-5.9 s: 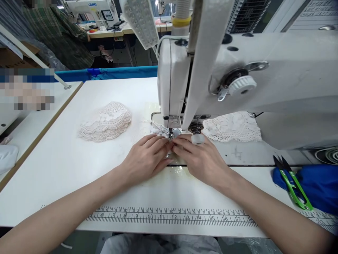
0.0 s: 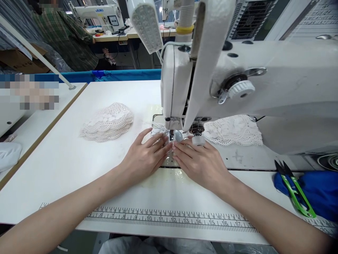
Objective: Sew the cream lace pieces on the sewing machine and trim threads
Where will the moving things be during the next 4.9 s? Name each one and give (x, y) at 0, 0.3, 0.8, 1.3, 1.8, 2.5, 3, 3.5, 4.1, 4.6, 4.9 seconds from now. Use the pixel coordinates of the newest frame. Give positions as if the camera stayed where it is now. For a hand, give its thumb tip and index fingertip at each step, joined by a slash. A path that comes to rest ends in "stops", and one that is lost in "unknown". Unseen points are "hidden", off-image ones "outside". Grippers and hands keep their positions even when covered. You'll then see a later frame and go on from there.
cream lace piece: (166, 141) (166, 140) (165, 140) (163, 134) (160, 128) (143, 176) (148, 165) (148, 165) (156, 171) (159, 177) (159, 178)
left hand: (166, 152)/(173, 145) (165, 151)/(174, 143) (167, 157)/(172, 151) (166, 152)/(171, 144) (164, 145)/(169, 136) (159, 150)/(154, 146) (157, 138)/(154, 143) (155, 136)/(160, 133) (154, 158)/(149, 170) (156, 164)/(147, 176) (157, 165)/(150, 177)
right hand: (177, 152)/(174, 147) (176, 152)/(175, 146) (176, 153)/(174, 148) (176, 148)/(175, 143) (177, 149)/(175, 143) (176, 152)/(173, 152) (165, 163)/(170, 167) (167, 163)/(173, 166) (176, 156)/(174, 162) (172, 163)/(171, 167) (169, 166)/(168, 170)

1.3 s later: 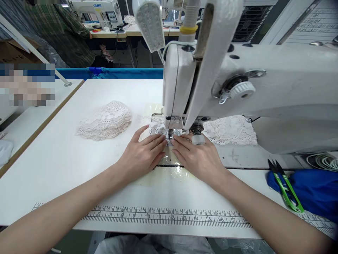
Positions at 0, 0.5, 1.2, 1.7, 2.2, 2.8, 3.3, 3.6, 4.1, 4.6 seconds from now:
cream lace piece: (163, 133) (159, 127) (142, 175) (147, 163) (147, 164) (156, 170) (159, 175) (159, 177) stops
left hand: (165, 150)/(171, 143) (164, 144)/(168, 135) (158, 149)/(153, 145) (157, 137)/(153, 142) (155, 135)/(160, 132) (154, 156)/(149, 168) (156, 162)/(146, 174) stops
right hand: (175, 147)/(174, 142) (176, 148)/(175, 142) (175, 150)/(172, 151) (165, 162)/(169, 166) (166, 161)/(172, 165) (176, 155)/(173, 160) (172, 161)/(171, 165) (169, 164)/(168, 168) stops

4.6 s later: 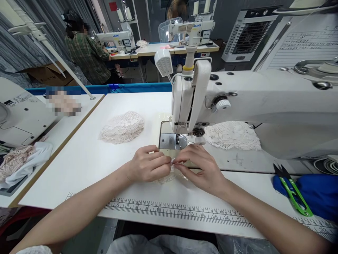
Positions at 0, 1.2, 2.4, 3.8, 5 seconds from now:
cream lace piece: (170, 174) (170, 168) (169, 166) (175, 179) (176, 178)
green thread snips: (293, 190) (293, 190) (293, 190) (281, 174) (196, 164)
left hand: (167, 161)/(160, 170) (172, 152)/(175, 152) (167, 139)/(166, 154) (177, 158)/(184, 163) (176, 153)/(177, 157)
right hand: (177, 163)/(176, 164) (182, 155)/(179, 154) (184, 150)/(181, 145) (282, 174)/(279, 163) (190, 163)/(183, 150)

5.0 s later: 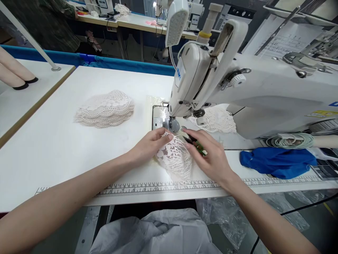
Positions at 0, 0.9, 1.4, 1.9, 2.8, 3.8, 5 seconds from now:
cream lace piece: (175, 158) (173, 158) (173, 157) (173, 158) (173, 161) (161, 166) (173, 156)
green thread snips: (195, 144) (183, 143) (182, 142) (195, 147) (200, 140) (215, 140) (210, 153)
left hand: (175, 135)/(175, 139) (174, 135)/(174, 140) (175, 135)/(174, 140) (174, 136)/(173, 141) (179, 141)/(175, 144) (179, 146)/(173, 151) (181, 142)/(180, 140)
right hand: (188, 144)/(182, 132) (183, 145)/(176, 131) (183, 145)/(176, 131) (182, 148)/(184, 138) (191, 134)/(190, 138) (212, 144)/(208, 148) (193, 144)/(197, 154)

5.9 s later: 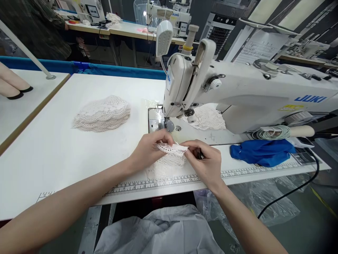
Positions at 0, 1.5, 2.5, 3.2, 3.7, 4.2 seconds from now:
left hand: (172, 148)/(172, 147) (169, 150)/(178, 142) (166, 153)/(164, 161) (168, 149)/(167, 158) (162, 147)/(171, 151) (177, 144)/(175, 147)
right hand: (185, 148)/(181, 148) (184, 147)/(186, 150) (185, 145)/(188, 150) (177, 149)/(179, 158) (174, 159)/(180, 149) (183, 148)/(187, 155)

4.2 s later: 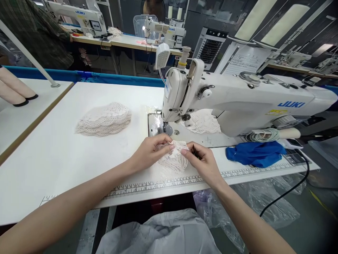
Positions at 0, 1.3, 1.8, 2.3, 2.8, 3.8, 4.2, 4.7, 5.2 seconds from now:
cream lace piece: (173, 157) (176, 158) (171, 160) (170, 160) (171, 160) (171, 160) (173, 159) (175, 159) (175, 164)
green thread snips: (195, 152) (204, 149) (192, 159) (195, 153) (189, 151) (197, 151) (196, 146) (196, 144) (199, 155)
left hand: (176, 146)/(174, 149) (176, 144)/(174, 149) (176, 143)/(177, 151) (175, 142)/(174, 150) (175, 142)/(174, 151) (177, 144)/(177, 151) (174, 142)/(172, 149) (179, 148)/(175, 144) (171, 151)/(173, 157)
right hand: (181, 149)/(185, 157) (190, 144)/(191, 148) (179, 150)/(176, 148) (179, 149)/(180, 152) (189, 153)/(183, 141) (190, 150)/(186, 133) (181, 148)/(187, 151) (182, 145)/(186, 149) (182, 153)/(178, 152)

